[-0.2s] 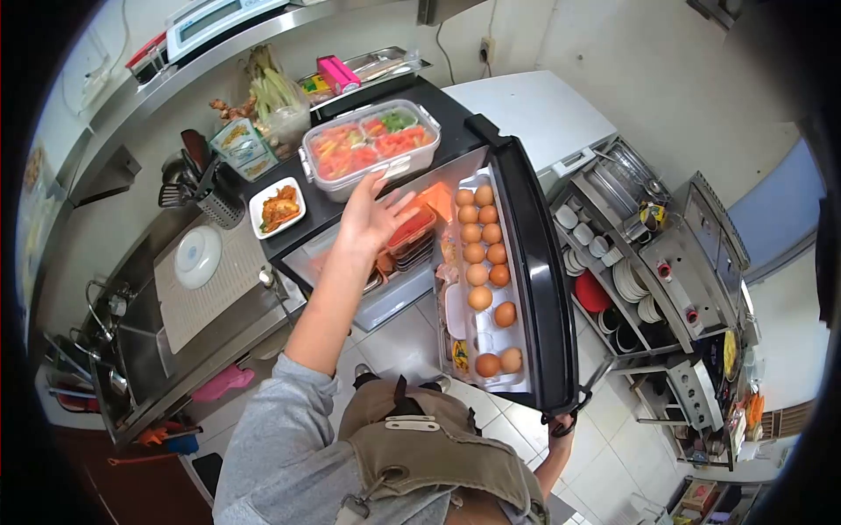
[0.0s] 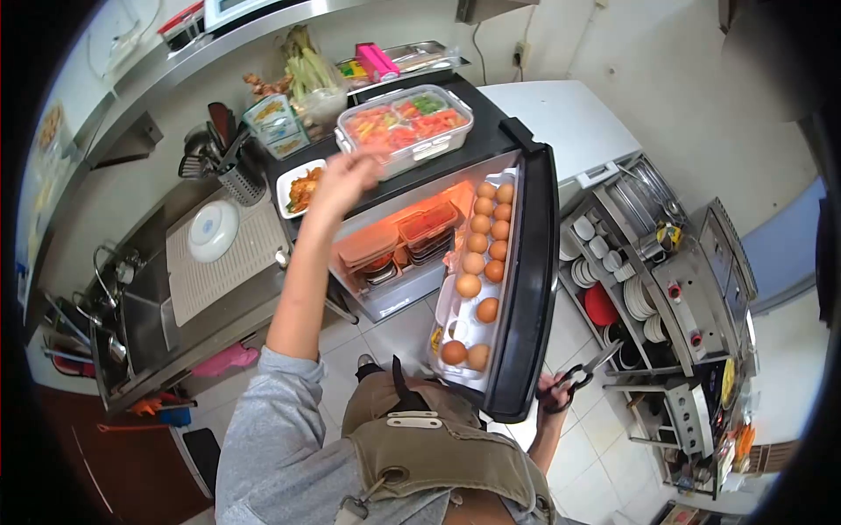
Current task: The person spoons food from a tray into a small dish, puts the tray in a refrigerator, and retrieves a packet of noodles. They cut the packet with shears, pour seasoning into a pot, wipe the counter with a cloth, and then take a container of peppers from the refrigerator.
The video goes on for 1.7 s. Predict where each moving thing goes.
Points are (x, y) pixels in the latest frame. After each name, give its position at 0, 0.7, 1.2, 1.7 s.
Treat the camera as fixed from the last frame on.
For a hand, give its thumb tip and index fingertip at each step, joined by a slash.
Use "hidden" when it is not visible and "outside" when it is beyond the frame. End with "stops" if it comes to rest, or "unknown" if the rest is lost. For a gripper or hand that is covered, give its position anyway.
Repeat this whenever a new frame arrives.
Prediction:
clear lidded container of chopped peppers: (405, 129) (394, 129) (408, 120) (416, 110)
black-handled kitchen shears: (578, 375) (493, 131) (517, 105) (488, 80)
black refrigerator door: (515, 282) (414, 227) stops
left hand: (375, 157)/(383, 152) (350, 137)/(336, 113) (384, 159)/(386, 123) (405, 144)/(408, 118)
right hand: (559, 386)/(557, 377) (451, 145)/(468, 149) (483, 114)/(498, 126) (475, 96)/(485, 98)

